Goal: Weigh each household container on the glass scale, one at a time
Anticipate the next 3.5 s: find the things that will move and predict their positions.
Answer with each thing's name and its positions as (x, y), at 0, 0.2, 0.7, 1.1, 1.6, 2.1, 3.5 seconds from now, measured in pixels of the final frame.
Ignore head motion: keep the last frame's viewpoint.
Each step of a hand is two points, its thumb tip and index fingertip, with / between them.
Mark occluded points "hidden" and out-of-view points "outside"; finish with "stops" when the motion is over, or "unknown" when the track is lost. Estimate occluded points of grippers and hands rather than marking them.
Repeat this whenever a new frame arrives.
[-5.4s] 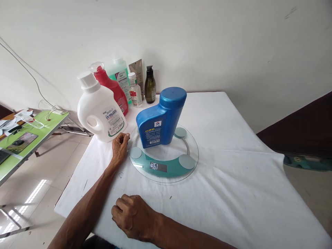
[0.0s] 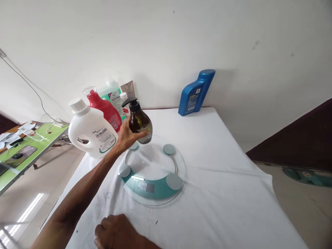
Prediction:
dark olive pump bottle: (140, 124) (139, 138) (146, 143) stops
left hand: (149, 132)/(140, 122) (147, 149)/(138, 137) (153, 157)/(142, 143) (114, 148)/(118, 150) (113, 148)/(116, 152) (115, 149)/(116, 151) (118, 150)/(116, 150)
right hand: (93, 245)/(101, 237) (95, 243)/(101, 239) (95, 241)/(102, 237) (97, 238)/(104, 239) stops

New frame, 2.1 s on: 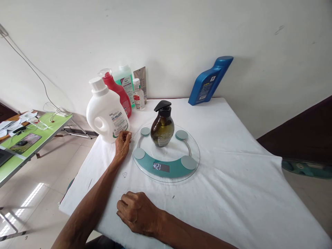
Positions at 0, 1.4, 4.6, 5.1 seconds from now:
small clear bottle with white cap: (139, 95) (139, 95) (145, 93) (161, 127)
left hand: (130, 133)/(130, 135) (133, 134)/(131, 134) (155, 100)/(147, 98) (170, 139)/(160, 129)
right hand: (120, 213)/(123, 214) (119, 212)/(123, 213) (114, 216)/(118, 211) (117, 213)/(121, 211)

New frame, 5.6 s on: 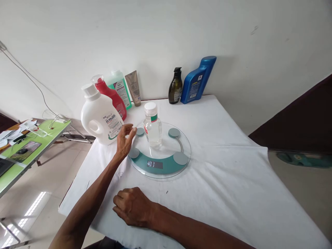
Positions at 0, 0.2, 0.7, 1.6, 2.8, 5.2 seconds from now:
left hand: (135, 128)/(134, 127) (123, 132)/(125, 134) (127, 134)/(127, 135) (128, 134)/(128, 135) (128, 134)/(128, 135) (157, 92)/(148, 86)

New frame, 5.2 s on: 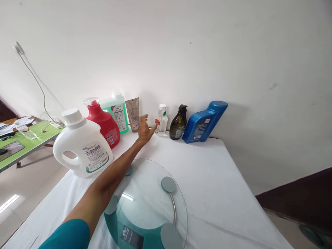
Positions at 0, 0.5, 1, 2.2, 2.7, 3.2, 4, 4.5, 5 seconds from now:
beige squeeze tube: (133, 113) (134, 110) (127, 135) (136, 172) stops
left hand: (156, 123)/(148, 115) (140, 120)/(135, 119) (140, 151)/(136, 146) (100, 174)/(106, 175) (103, 172)/(108, 174) (104, 173)/(109, 174) (106, 175)/(109, 175) stops

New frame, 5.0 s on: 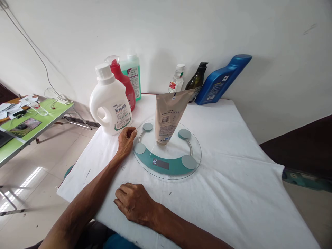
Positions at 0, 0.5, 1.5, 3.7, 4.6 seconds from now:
white detergent jug: (110, 103) (110, 103) (110, 103) (110, 103) (104, 97)
left hand: (136, 131)/(136, 130) (136, 131)/(136, 130) (158, 141)/(143, 119) (129, 95)/(111, 87) (95, 92)/(87, 105)

